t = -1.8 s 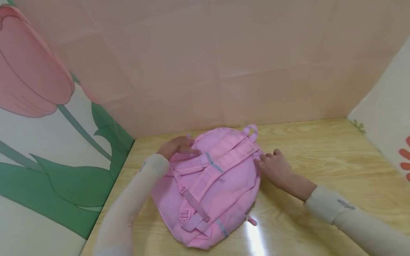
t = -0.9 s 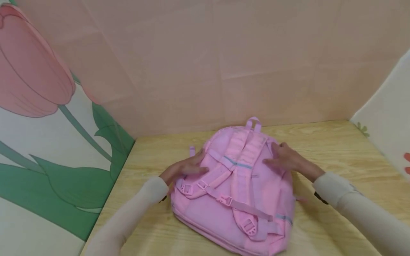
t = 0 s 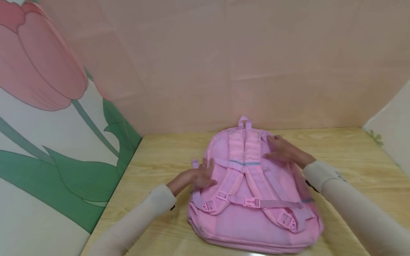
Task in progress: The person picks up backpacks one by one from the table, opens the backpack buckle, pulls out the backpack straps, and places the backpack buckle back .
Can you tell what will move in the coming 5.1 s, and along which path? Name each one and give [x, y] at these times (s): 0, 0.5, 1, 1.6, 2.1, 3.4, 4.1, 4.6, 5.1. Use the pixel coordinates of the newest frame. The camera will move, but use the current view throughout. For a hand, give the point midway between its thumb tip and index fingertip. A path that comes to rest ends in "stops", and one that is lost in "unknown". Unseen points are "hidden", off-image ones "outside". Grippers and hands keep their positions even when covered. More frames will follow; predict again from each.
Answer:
left hand: [223, 169] [223, 164] [262, 202] [259, 205] [256, 200] [256, 201] [256, 200] [260, 206] [260, 210]
right hand: [272, 147] [277, 145] [271, 198] [266, 206] [262, 200] [263, 202] [268, 202] [274, 198] [274, 196]

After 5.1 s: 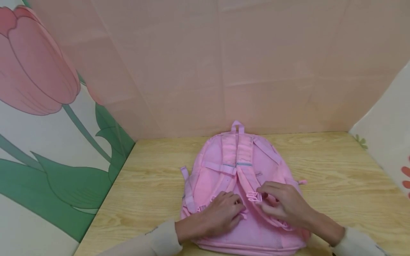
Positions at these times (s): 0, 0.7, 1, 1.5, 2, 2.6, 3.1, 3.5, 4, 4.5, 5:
left hand: [252, 213] [259, 195] [260, 198] stops

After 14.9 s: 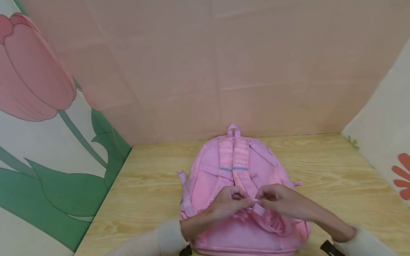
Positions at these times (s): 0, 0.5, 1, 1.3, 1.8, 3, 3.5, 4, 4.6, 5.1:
left hand: [260, 202] [259, 204] [259, 201] [258, 199] [256, 199] [257, 202] [255, 199] [255, 200] [253, 198] [251, 198]
right hand: [266, 205] [272, 210] [268, 209] [265, 209] [266, 207] [266, 210] [268, 205] [271, 210] [257, 201] [259, 202]

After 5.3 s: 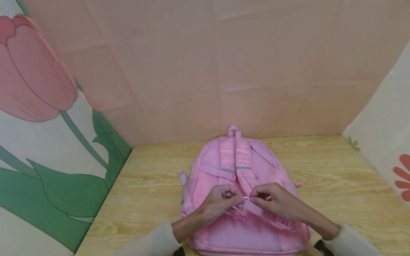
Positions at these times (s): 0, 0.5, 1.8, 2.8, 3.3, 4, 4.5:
left hand: [251, 199] [251, 201] [250, 202] [247, 203] stops
right hand: [260, 203] [264, 204] [272, 206] [277, 206] [279, 206] [281, 206] [283, 206]

